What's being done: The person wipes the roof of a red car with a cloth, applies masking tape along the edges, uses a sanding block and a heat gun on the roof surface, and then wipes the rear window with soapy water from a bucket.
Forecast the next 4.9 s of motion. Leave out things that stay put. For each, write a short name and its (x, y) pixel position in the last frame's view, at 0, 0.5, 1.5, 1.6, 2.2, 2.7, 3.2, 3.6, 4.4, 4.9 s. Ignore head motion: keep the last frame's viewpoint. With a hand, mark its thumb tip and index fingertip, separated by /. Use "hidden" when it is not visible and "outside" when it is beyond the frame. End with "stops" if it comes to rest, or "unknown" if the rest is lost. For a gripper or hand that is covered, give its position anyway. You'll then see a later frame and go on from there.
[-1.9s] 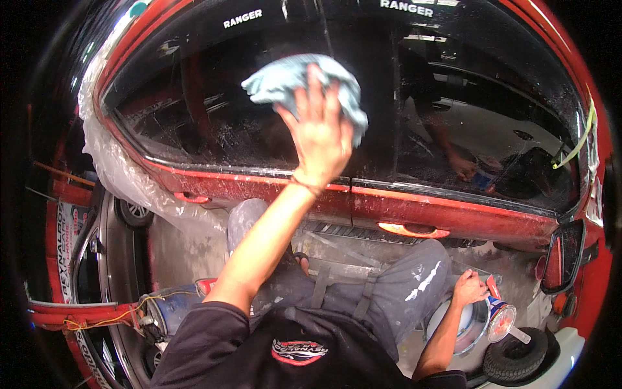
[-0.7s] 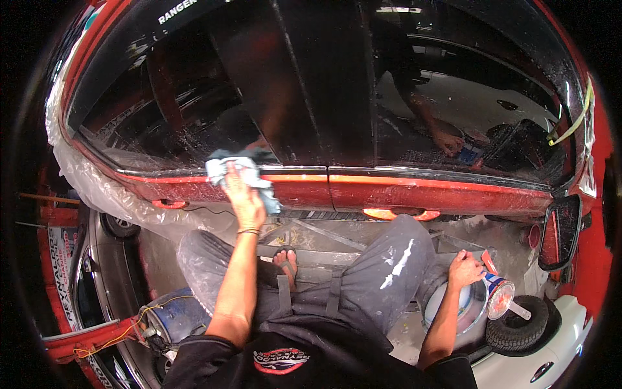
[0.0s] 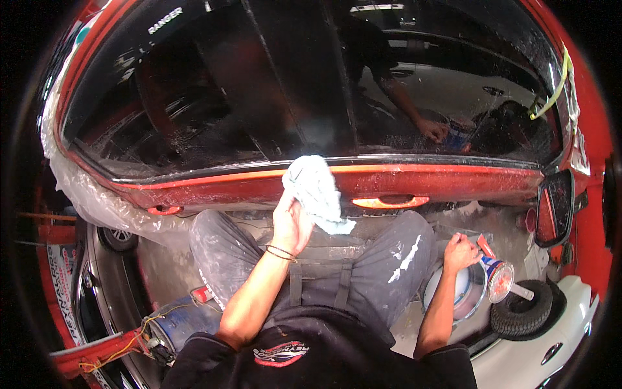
light blue cloth: (317, 193) (410, 180) (457, 250) (449, 264) (439, 282) (452, 241) (435, 224) (453, 264) (478, 240) (470, 220)
left hand: (288, 186)/(306, 173) (387, 161)/(412, 159) (462, 222)/(470, 223) (451, 216)/(456, 216) (434, 215)/(439, 221) (448, 214)/(453, 225) (447, 206)/(449, 216) (434, 262)/(424, 259) (444, 245)/(450, 234) (445, 224)/(455, 212)
right hand: (457, 236)/(461, 238) (453, 228)/(456, 230) (473, 256)/(476, 251) (463, 269)/(467, 266) (430, 287)/(436, 287) (461, 235)/(468, 227) (452, 208)/(451, 216) (470, 268)/(477, 277) (504, 250)/(504, 242) (485, 229)/(491, 219)

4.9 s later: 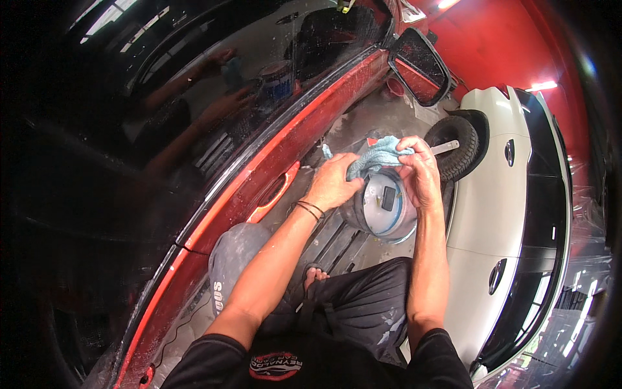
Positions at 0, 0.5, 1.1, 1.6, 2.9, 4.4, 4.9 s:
light blue cloth: (379, 156) (349, 153) (358, 173) (331, 197) (326, 197) (334, 172) (359, 279)
left hand: (355, 175)/(355, 157) (344, 147)/(343, 136) (343, 184)/(355, 146) (321, 196)/(318, 193) (318, 196)/(322, 174) (327, 180)/(324, 167) (356, 291)/(352, 275)
right hand: (404, 157)/(403, 145) (369, 155)/(351, 155) (349, 185)/(344, 177) (337, 204)/(340, 191) (325, 204)/(335, 196) (333, 177)/(339, 161) (363, 294)/(375, 259)

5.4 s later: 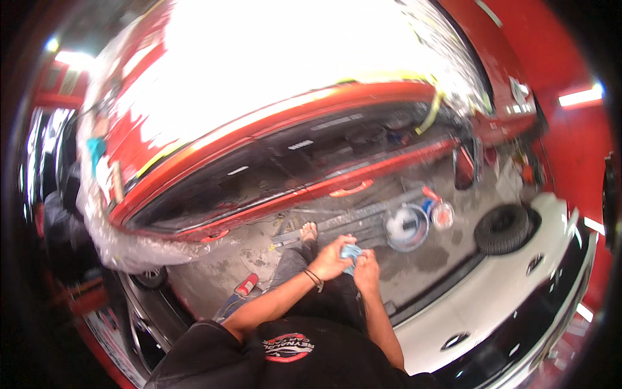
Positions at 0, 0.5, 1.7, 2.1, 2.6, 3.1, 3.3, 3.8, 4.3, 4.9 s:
light blue cloth: (351, 256) (343, 243) (256, 110) (253, 109) (251, 108) (252, 108) (264, 104) (126, 165) (192, 63) (137, 123)
narrow tan sanding block: (118, 181) (118, 181) (118, 181) (118, 181) (96, 124) stops
left hand: (350, 259)/(353, 241) (334, 248)/(335, 240) (120, 197)/(113, 198) (123, 193)/(113, 190) (99, 134)/(93, 134) (113, 182)/(105, 182) (113, 181)/(105, 183) (107, 191)/(105, 189) (113, 185)/(108, 189) (117, 180)/(109, 188)
right hand: (363, 255)/(361, 252) (354, 237)/(347, 230) (232, 106)/(238, 85) (237, 103)/(241, 86) (241, 108)/(242, 88) (240, 104)/(243, 81) (246, 97)/(257, 72) (119, 187)/(112, 169) (183, 69)/(181, 53) (127, 140)/(122, 123)

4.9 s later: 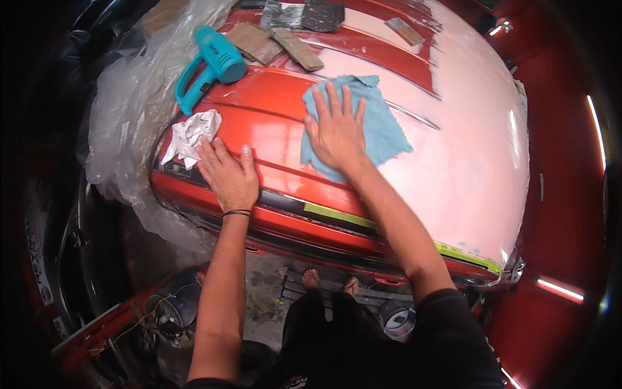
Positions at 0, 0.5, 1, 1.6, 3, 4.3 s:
light blue cloth: (352, 124) (324, 56) (456, 127) (316, 67) (418, 141) (450, 181)
left hand: (246, 148)/(215, 140) (247, 150)/(217, 139) (243, 148)/(214, 138) (243, 150)/(214, 142) (218, 145)/(197, 135) (272, 119)/(259, 100)
right hand: (313, 119)/(323, 90) (286, 44)/(298, 26) (446, 106)/(457, 97) (279, 64)/(291, 43) (397, 132)/(401, 110) (354, 106)/(367, 87)

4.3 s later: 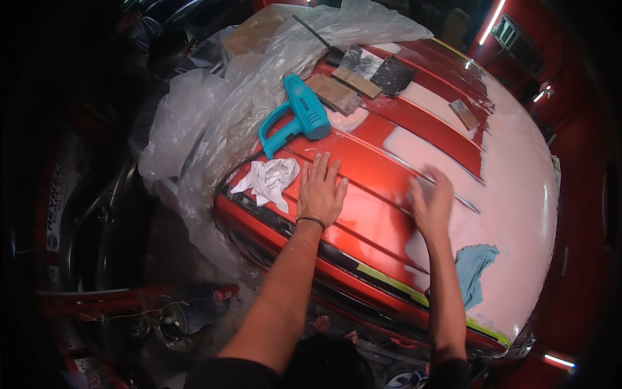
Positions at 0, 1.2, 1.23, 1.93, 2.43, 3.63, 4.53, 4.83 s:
wide brown sanding block: (333, 93) (384, 67) (391, 64) (395, 74) stops
grey sandpaper sheet: hidden (336, 95) (336, 95) (331, 93) (338, 96) (340, 333) (321, 320) (273, 212)
left hand: (346, 181)/(337, 160) (344, 185)/(337, 165) (344, 185)/(337, 165) (346, 185)/(340, 164) (345, 184)/(339, 164) (341, 165)/(337, 147) (304, 315)/(308, 307) (260, 210)/(254, 200)
right hand: (417, 185)/(431, 170) (400, 81)/(400, 88) (402, 76)/(405, 83) (335, 112)/(339, 86) (352, 109)/(358, 102) (354, 343)/(351, 339) (342, 340)/(339, 332) (407, 322)/(414, 311)

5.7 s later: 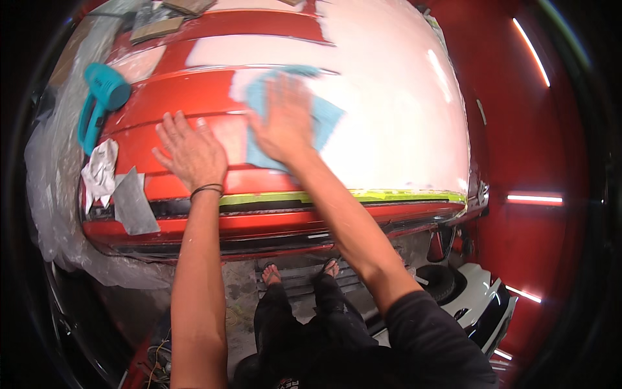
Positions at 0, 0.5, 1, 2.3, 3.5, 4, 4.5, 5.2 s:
light blue cloth: (290, 117) (352, 67) (461, 171) (249, 141) (378, 155) (445, 124) (436, 81) (397, 37)
left hand: (201, 120)/(177, 112) (182, 125)/(161, 115) (164, 125)/(146, 118) (275, 140)/(246, 117) (389, 158)/(391, 129) (454, 144)/(457, 123) (445, 83)/(442, 70) (416, 45)/(410, 33)
right hand: (252, 112)/(277, 80) (342, 54)/(347, 38) (460, 163)/(463, 157) (453, 213)/(455, 205) (451, 181)/(459, 176) (457, 185)/(463, 178) (461, 187)/(465, 180) (456, 188)/(464, 180)

